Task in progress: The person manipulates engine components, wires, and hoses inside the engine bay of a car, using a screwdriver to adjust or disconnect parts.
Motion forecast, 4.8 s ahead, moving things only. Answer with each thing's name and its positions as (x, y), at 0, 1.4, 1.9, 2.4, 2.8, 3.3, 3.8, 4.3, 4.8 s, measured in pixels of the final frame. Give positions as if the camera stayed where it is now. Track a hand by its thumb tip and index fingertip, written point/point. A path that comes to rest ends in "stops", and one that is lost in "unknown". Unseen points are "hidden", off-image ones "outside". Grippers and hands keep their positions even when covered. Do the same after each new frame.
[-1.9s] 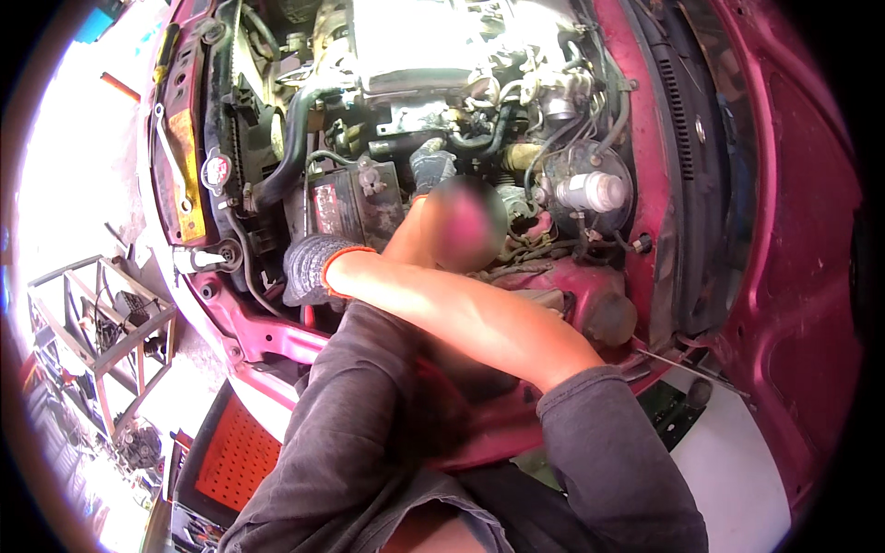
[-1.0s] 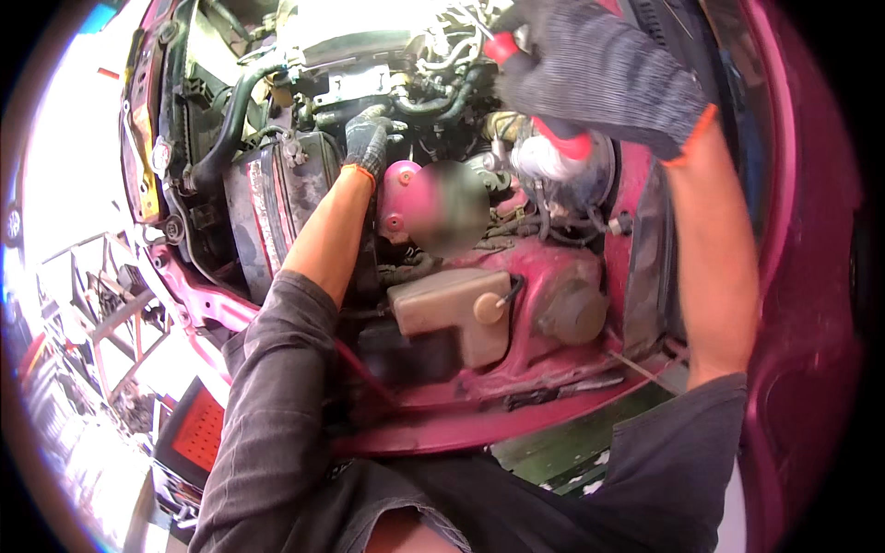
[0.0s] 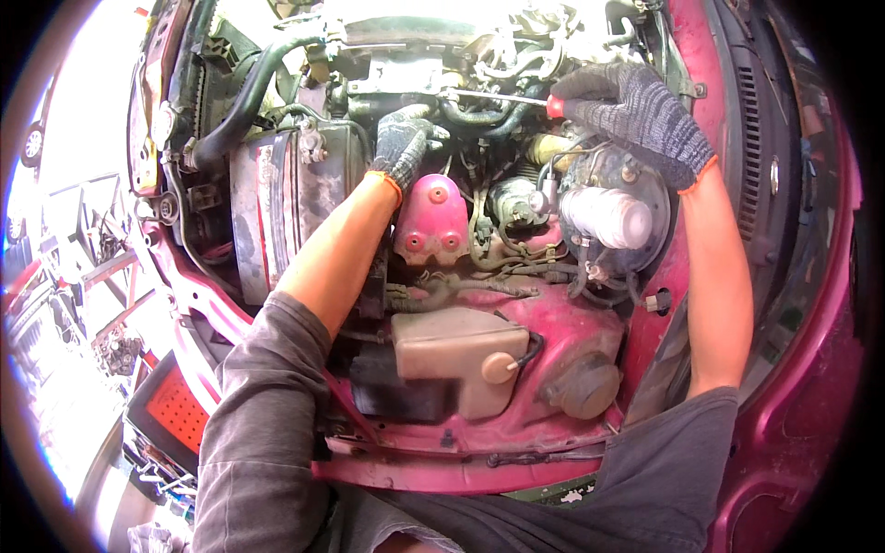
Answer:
long screwdriver with red and black handle: (553, 105) (548, 76) (537, 71) (551, 72) (545, 76) (521, 80) (531, 71) (539, 79) (545, 77)
left hand: (438, 126)/(434, 108) (432, 124)/(438, 109) (433, 123)/(443, 114) (438, 120)/(447, 113) (443, 119)/(452, 115) (450, 123)/(452, 121) (441, 92)/(444, 108) (429, 95)/(434, 99) (435, 91)/(444, 101)
right hand: (569, 113)/(566, 101) (600, 72)/(582, 65) (588, 63)/(584, 37) (606, 72)/(598, 35) (602, 78)/(595, 45) (573, 70)/(578, 56) (572, 75)/(582, 63) (561, 81)/(573, 57) (574, 76)/(574, 56)

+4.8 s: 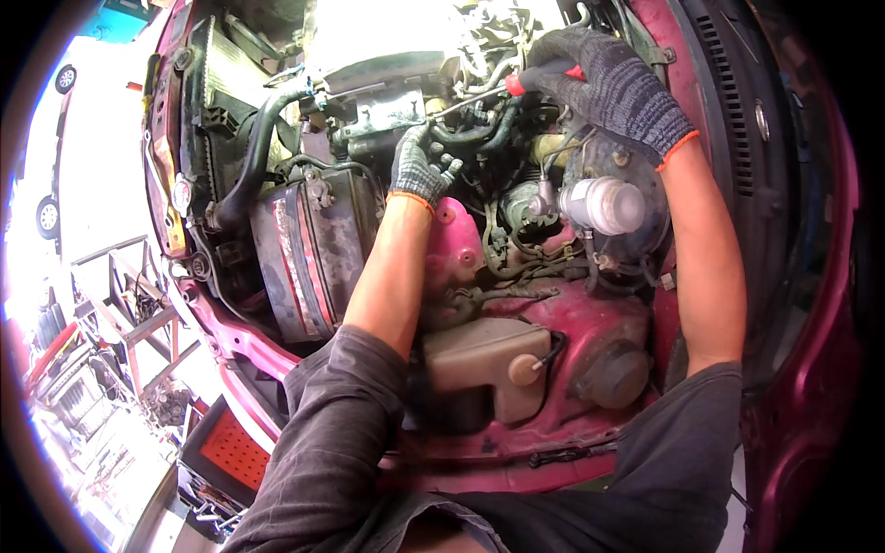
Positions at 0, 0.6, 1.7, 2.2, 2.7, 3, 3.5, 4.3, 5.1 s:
long screwdriver with red and black handle: (512, 86) (508, 83) (514, 85) (516, 79) (508, 94) (500, 95) (491, 94) (466, 98) (472, 90)
right hand: (536, 77)/(534, 57) (538, 76)/(535, 58) (550, 77)/(539, 57) (539, 75)/(540, 58) (530, 89)/(525, 71) (537, 90)/(530, 65) (526, 83)/(516, 62) (505, 80)/(478, 42) (516, 84)/(492, 48)

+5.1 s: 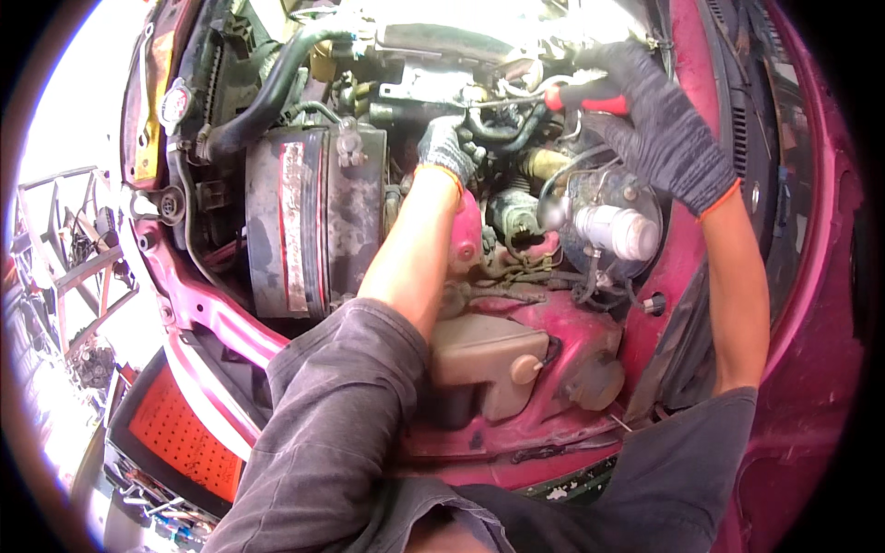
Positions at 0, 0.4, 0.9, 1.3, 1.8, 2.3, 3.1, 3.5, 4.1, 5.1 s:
long screwdriver with red and black handle: (552, 98) (553, 98) (545, 120) (554, 110) (529, 110) (540, 119) (557, 124) (553, 114) (552, 112) (557, 83)
left hand: (458, 114)/(465, 116) (458, 113)/(463, 120) (460, 115)/(467, 121) (464, 116)/(468, 121) (463, 127)/(470, 131) (467, 120)/(467, 129) (473, 119)/(478, 128) (493, 113)/(479, 139) (483, 117)/(474, 138) (490, 106)/(491, 131)
right hand: (595, 110)/(586, 70) (586, 113)/(576, 88) (578, 144)/(575, 102) (569, 115)/(583, 96) (542, 115)/(570, 109) (559, 141)/(574, 122) (560, 128)/(580, 119) (572, 130)/(570, 115) (579, 124)/(574, 101) (574, 83)/(573, 69)

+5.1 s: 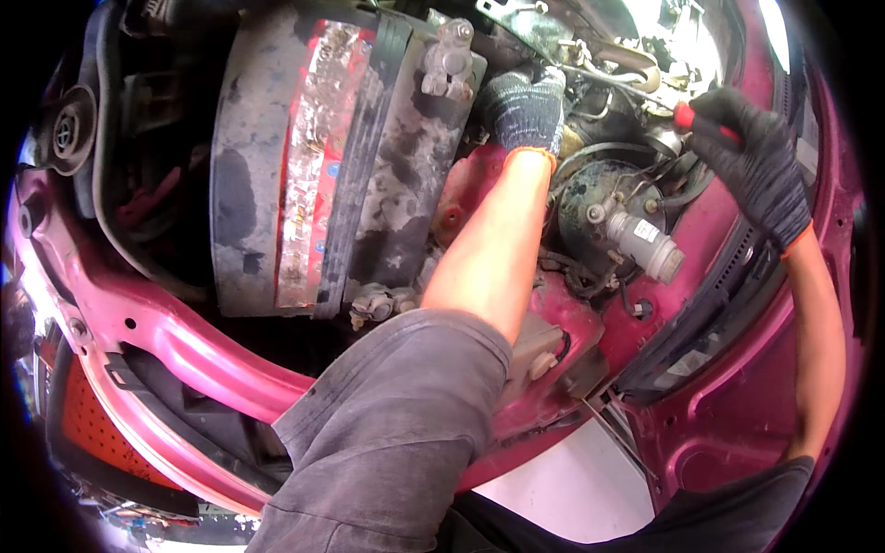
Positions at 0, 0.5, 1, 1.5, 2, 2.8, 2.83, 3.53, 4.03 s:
right hand: (699, 128)/(698, 110) (715, 146)/(696, 116) (712, 149)/(697, 118) (701, 146)/(693, 111) (701, 156)/(696, 113) (702, 142)/(685, 103) (709, 139)/(685, 102) stops

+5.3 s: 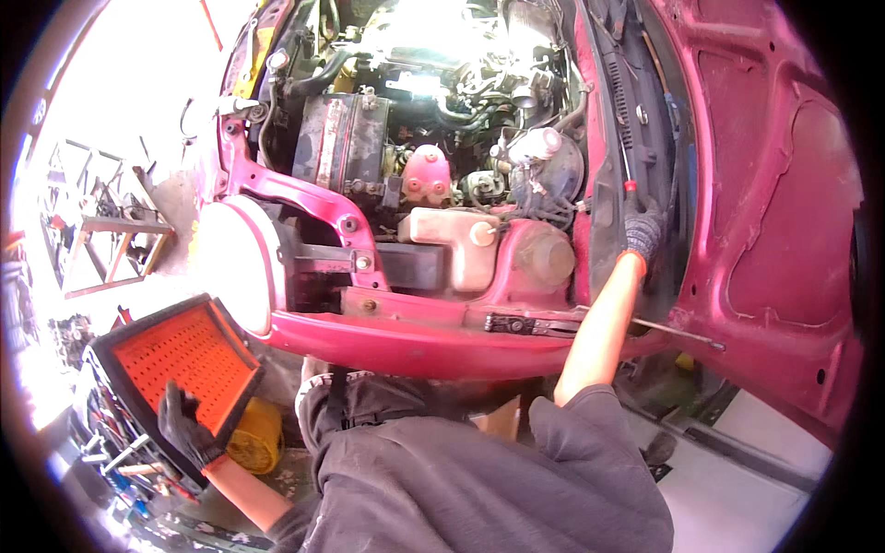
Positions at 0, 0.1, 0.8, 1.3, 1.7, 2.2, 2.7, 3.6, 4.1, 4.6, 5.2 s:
left hand: (166, 381)/(176, 386) (143, 379)/(150, 383) (222, 56)/(211, 48) (265, 29)/(247, 20) (277, 30)/(261, 23) (274, 29)/(255, 22) (274, 30)/(256, 21) (283, 29)/(265, 21) (285, 29)/(268, 17) (285, 28)/(271, 21) (268, 12)/(261, 6)
right hand: (632, 191)/(648, 197) (632, 198)/(650, 205) (458, 151)/(463, 151) (451, 144)/(458, 145) (468, 166)/(472, 171) (430, 140)/(426, 148) (441, 167)/(446, 164) (465, 132)/(465, 131) (454, 116)/(451, 116) (446, 155)/(463, 154) (448, 158)/(453, 161)

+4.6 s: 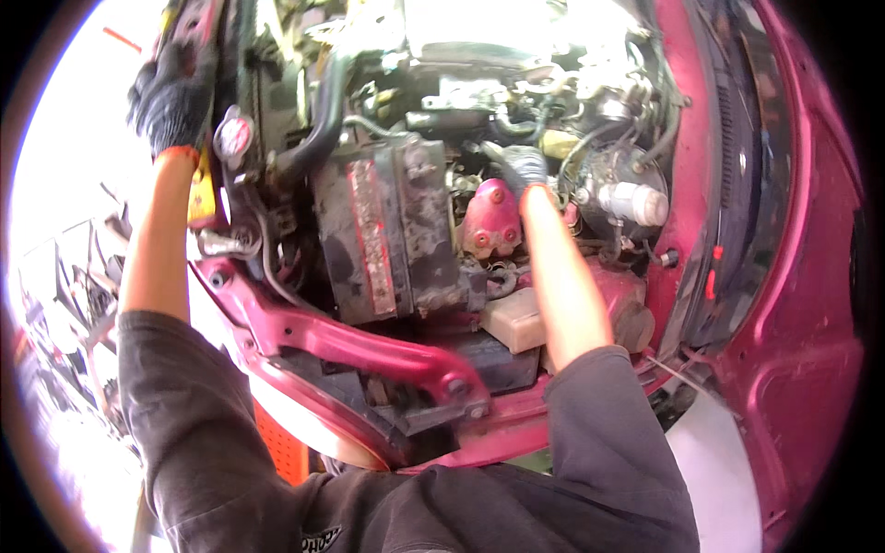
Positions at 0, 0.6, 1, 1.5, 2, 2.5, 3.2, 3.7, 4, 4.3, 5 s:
left hand: (205, 49)/(179, 44) (164, 45)/(151, 38) (487, 137)/(473, 133) (490, 130)/(494, 123) (500, 138)/(484, 136) (489, 139)/(499, 137) (500, 145)/(498, 139) (499, 135)/(487, 129) (480, 136)/(477, 135) (492, 133)/(479, 127) (500, 140)/(482, 121)
right hand: (485, 160)/(503, 151) (482, 156)/(488, 157) (468, 145)/(465, 145) (499, 97)/(530, 90) (492, 101)/(522, 92) (493, 98)/(526, 91) (500, 103)/(523, 94) (512, 99)/(520, 88) (501, 121)/(490, 106) (528, 111)/(516, 92) (515, 121)/(502, 104)

